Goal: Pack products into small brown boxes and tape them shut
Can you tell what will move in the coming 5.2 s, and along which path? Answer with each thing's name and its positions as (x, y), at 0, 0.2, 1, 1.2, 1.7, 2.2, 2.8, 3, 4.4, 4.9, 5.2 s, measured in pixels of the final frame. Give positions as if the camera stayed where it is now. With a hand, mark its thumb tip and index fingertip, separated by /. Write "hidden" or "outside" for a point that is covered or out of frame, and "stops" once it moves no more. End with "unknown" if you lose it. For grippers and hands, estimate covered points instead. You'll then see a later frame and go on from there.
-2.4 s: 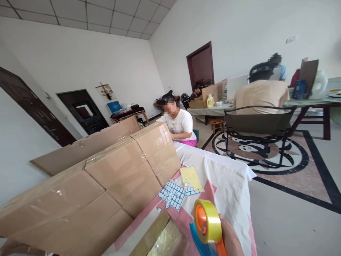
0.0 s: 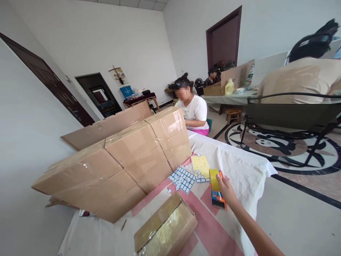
small taped brown box: (165, 228) (165, 228) (165, 228) (165, 228) (163, 229) (163, 232) (159, 233) (158, 231) hidden hidden (163, 230)
right hand: (215, 172)/(214, 181) (220, 179)/(221, 178) outside outside (196, 244)/(200, 244) (172, 204)/(174, 206) (163, 216)/(166, 218) (161, 216)/(163, 220) (198, 171)/(197, 172) stops

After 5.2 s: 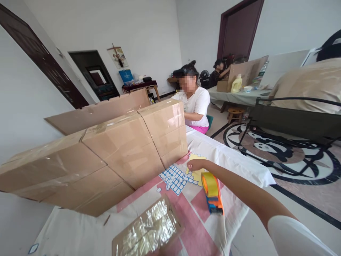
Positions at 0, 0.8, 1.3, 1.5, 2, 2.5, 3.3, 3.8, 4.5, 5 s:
small taped brown box: (147, 231) (147, 231) (147, 231) (147, 231) (147, 231) (147, 231) (147, 231) (153, 227) (154, 237) (153, 244)
small blue-edged white sticker: hidden hidden hidden hidden (203, 188) (210, 212) (208, 229) (207, 231) (191, 230) (192, 232)
right hand: (190, 172)/(191, 170) (188, 172)/(189, 171) (187, 170)/(187, 168) (187, 164)/(189, 164) (205, 187)/(205, 187) (209, 207)/(207, 209) (207, 228)/(207, 230) (205, 230)/(204, 237) (193, 228)/(192, 237) (192, 228)/(194, 238)

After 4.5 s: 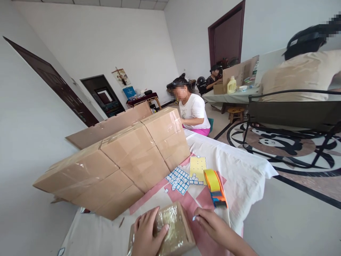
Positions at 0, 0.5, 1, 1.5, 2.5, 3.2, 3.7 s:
small taped brown box: (164, 230) (163, 235) (150, 250) (150, 250) (161, 244) stops
small blue-edged white sticker: (194, 218) (196, 220) outside (197, 253) (188, 231) (186, 239) (186, 240)
left hand: (163, 224)/(159, 208) (163, 225)/(160, 209) outside (189, 255)/outside (147, 225)/(143, 214) stops
right hand: (196, 217)/(197, 225) (195, 216)/(198, 225) outside outside (190, 225)/(189, 232) (185, 240)/(185, 235) (185, 236)/(180, 217)

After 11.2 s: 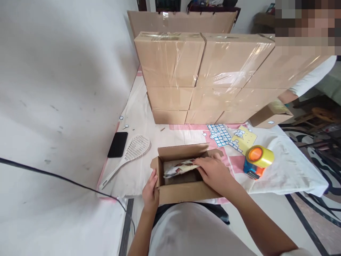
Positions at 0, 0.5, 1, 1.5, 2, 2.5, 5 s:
small brown box with notched flaps: (185, 174) (186, 173) (186, 172) (187, 172) (185, 172) (184, 172) (204, 153)
plastic product packet: (182, 169) (185, 172) (185, 168) (190, 168) (194, 166) (191, 169) hidden
right hand: (201, 165)/(195, 170) (204, 169)/(198, 173) (211, 172)/(203, 169) (222, 176)/(220, 160) (220, 172)/(218, 159) (221, 176)/(218, 163) (209, 176)/(200, 161)

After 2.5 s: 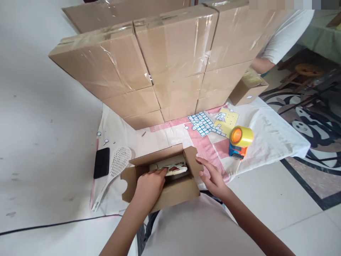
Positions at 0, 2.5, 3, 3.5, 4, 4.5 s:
small brown box with notched flaps: (161, 178) (172, 158) (166, 155) (167, 172) (165, 176) (180, 166)
right hand: (200, 171)/(195, 159) (181, 180)/(173, 165) (194, 164)/(177, 160) (194, 162)/(191, 149) (186, 170)/(180, 162) (200, 157)/(198, 143)

